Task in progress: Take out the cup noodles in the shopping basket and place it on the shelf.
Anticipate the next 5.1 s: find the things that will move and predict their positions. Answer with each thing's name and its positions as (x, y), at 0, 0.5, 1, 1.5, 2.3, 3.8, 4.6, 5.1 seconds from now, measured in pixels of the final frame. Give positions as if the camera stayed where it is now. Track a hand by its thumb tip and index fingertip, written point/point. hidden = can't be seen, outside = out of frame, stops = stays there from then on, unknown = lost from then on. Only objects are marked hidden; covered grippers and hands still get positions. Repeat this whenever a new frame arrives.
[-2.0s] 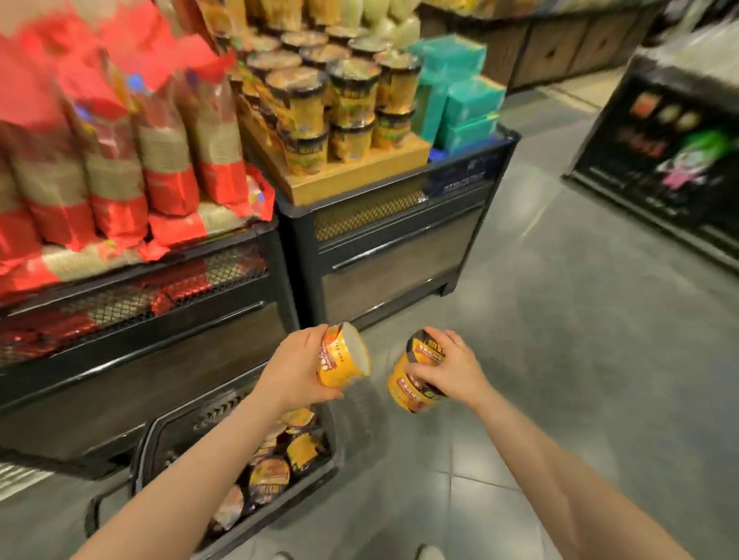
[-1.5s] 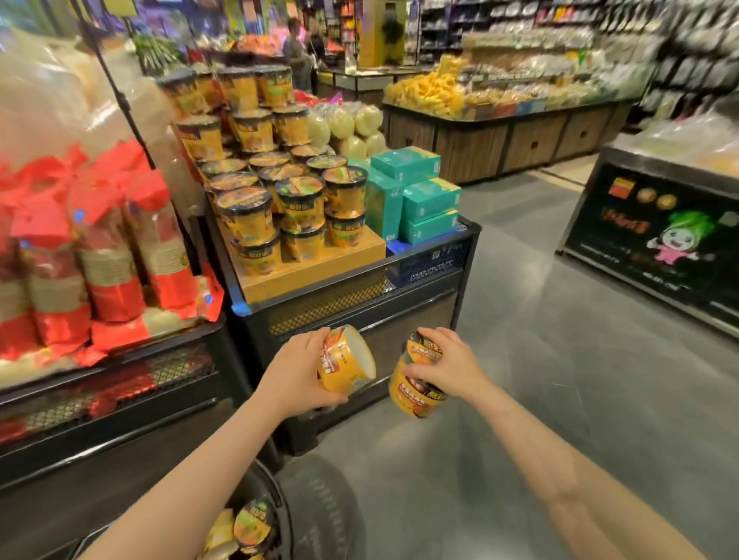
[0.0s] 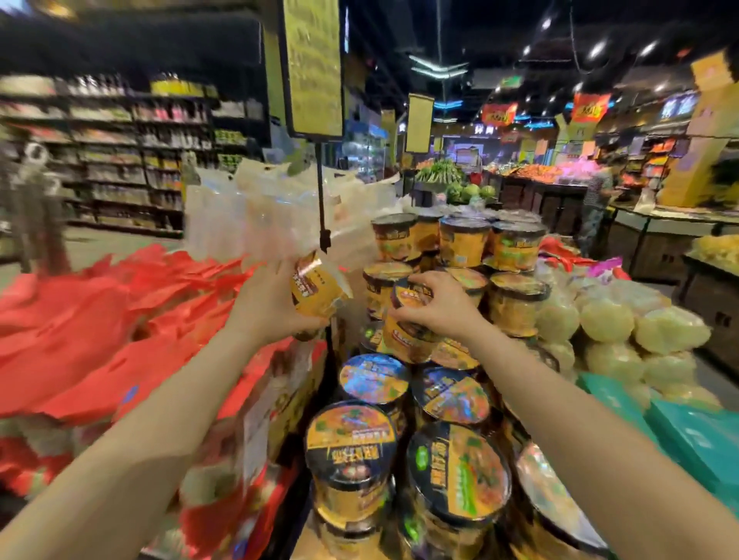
yellow cup noodles with black lid: (412, 323) (384, 316) stops
yellow cup noodles with black lid: (319, 286) (321, 302) (390, 312) (497, 343) (497, 345) (452, 317) stops
left hand: (328, 323)/(302, 268) (321, 331)/(301, 262) (390, 351)/(381, 268) (495, 387)/(480, 290) (403, 375)/(398, 361) (405, 365)/(403, 346) outside unknown
right hand: (388, 311)/(407, 279) (351, 298)/(370, 284) (405, 292)/(412, 272) (510, 353)/(534, 324) (482, 360)/(533, 304) (479, 359)/(506, 321) outside outside

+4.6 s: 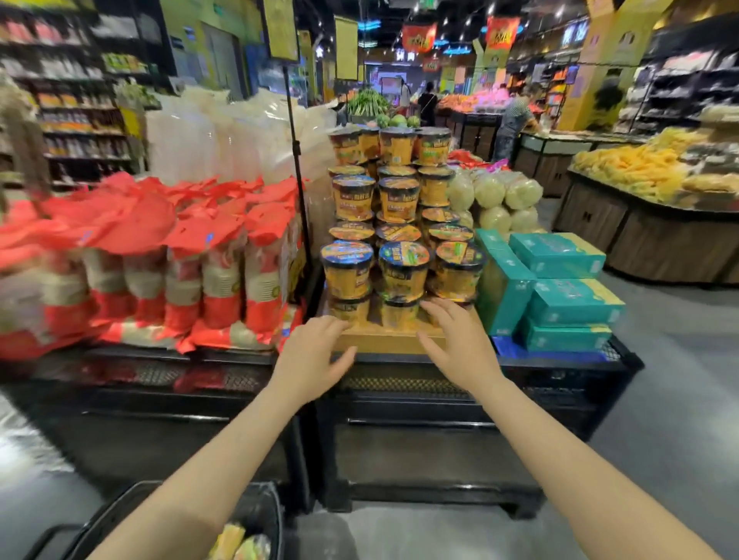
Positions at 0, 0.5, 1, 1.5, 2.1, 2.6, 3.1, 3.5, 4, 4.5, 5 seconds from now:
yellow cup noodles with black lid: hidden outside outside outside outside outside (175, 527) outside (484, 523) (528, 290) (489, 220)
yellow cup noodles with black lid: hidden outside outside outside outside outside (128, 507) (234, 529) (398, 463) (458, 257) (424, 211)
left hand: (354, 349)/(348, 332) outside/(103, 522) outside outside outside outside/(148, 547) (116, 536)/(163, 477) (232, 559)/(277, 484) (410, 491)/(430, 413) (472, 270)/(475, 219) (437, 215)/(430, 178)
right hand: (419, 333)/(423, 303) (253, 502)/(265, 464) outside/(150, 544) outside outside outside/(179, 551) (151, 516)/(192, 488) outside/(319, 518) (465, 500)/(489, 458) (509, 272)/(526, 250) (476, 207)/(486, 194)

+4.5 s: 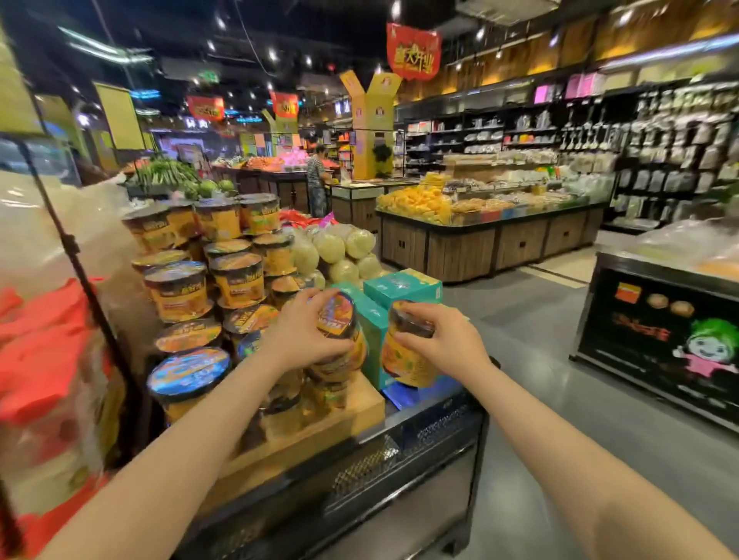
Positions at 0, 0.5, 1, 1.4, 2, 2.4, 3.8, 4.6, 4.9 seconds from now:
yellow cup noodles with black lid: (411, 344) (346, 280) (292, 257) (283, 264) (290, 263) stops
yellow cup noodles with black lid: (335, 333) (276, 287) (241, 284) (235, 286) (258, 283) (275, 299) (180, 310) stops
left hand: (355, 343)/(337, 286) (293, 288)/(271, 250) (259, 284)/(228, 251) (254, 285)/(222, 250) (274, 281)/(252, 244) (257, 284)/(239, 277) (213, 362)/(199, 348) (324, 359)/(304, 335) (389, 466)/(357, 421)
right hand: (392, 335)/(396, 306) (330, 271)/(334, 254) (278, 255)/(275, 245) (269, 264)/(269, 247) (278, 297)/(261, 246) (275, 315)/(280, 266) (200, 306)/(214, 274) (378, 331)/(376, 300) (456, 428)/(451, 380)

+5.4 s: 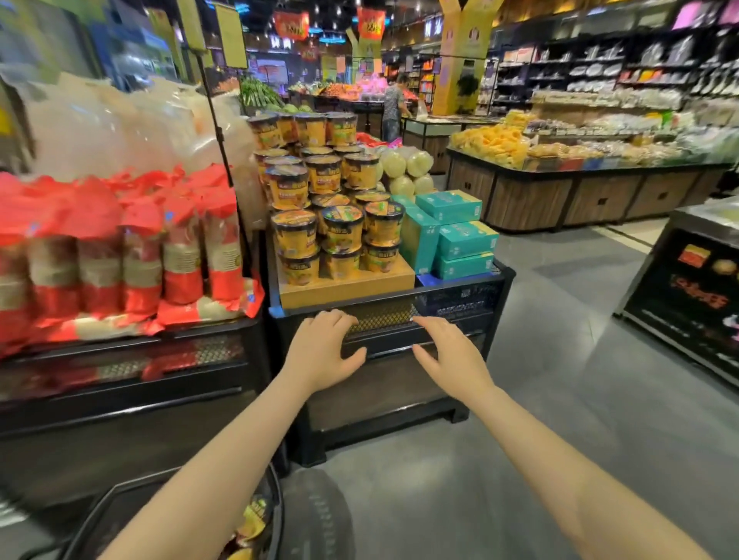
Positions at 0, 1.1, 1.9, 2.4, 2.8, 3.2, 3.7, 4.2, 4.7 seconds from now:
yellow cup noodles with black lid: hidden (141, 490) (211, 508) (205, 520) (197, 482) (237, 448) (381, 462) (470, 391) (425, 260)
yellow cup noodles with black lid: hidden (99, 497) (178, 526) (167, 533) (151, 484) (176, 430) (293, 430) (381, 363) (348, 267)
left hand: (365, 349)/(357, 326) (68, 516)/(75, 499) (191, 535)/(172, 511) (175, 543)/(165, 521) (153, 496)/(155, 465) (166, 450)/(184, 402) (287, 454)/(306, 400) (388, 379)/(384, 333) (361, 272)/(346, 246)
right hand: (414, 345)/(414, 315) (161, 500)/(184, 470) (196, 512)/(230, 487) (191, 529)/(225, 494) (182, 491)/(221, 451) (211, 458)/(268, 427) (357, 467)/(419, 431) (446, 395)/(500, 360) (408, 262)/(443, 233)

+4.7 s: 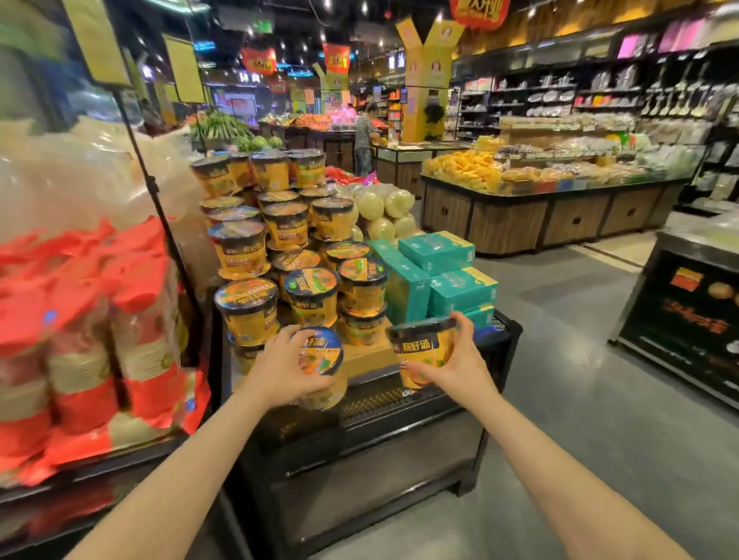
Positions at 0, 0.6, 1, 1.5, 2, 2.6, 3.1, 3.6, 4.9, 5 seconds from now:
yellow cup noodles with black lid: (424, 351) (311, 238) (290, 231) (291, 239) stops
yellow cup noodles with black lid: (319, 365) (236, 353) (234, 358) (232, 362) (308, 362) (387, 308) (374, 232) (343, 231) stops
left hand: (338, 380)/(315, 332) (257, 355)/(219, 322) (259, 354)/(210, 334) (260, 359)/(214, 336) (326, 369)/(305, 331) (368, 282)/(361, 272) (341, 287)/(322, 268) (335, 289)/(322, 266) (370, 376)/(353, 345) (371, 412)/(349, 376)
right hand: (403, 364)/(445, 313) (299, 248)/(325, 206) (282, 245)/(303, 214) (289, 259)/(305, 217) (333, 350)/(333, 298) (389, 329)/(401, 275) (370, 247)/(388, 208) (335, 243)/(358, 210) (424, 353)/(423, 317) (424, 381)/(422, 343)

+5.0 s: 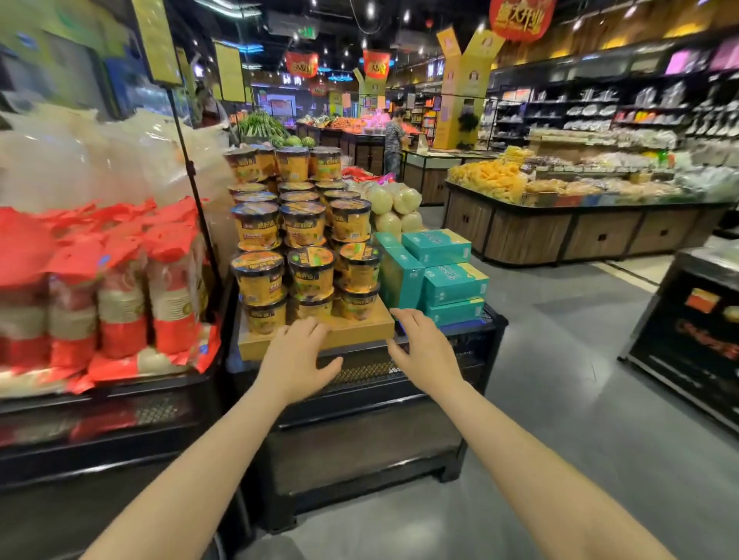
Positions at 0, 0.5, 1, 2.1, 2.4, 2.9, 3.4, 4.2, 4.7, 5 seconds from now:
yellow cup noodles with green logo: hidden outside outside outside outside outside outside outside outside (32, 559)
left hand: (340, 357)/(329, 331) outside/(182, 511) outside outside outside outside outside outside outside/(50, 553) outside/(62, 509)
right hand: (389, 340)/(392, 309) (275, 503)/(281, 443) outside outside outside outside outside outside outside outside

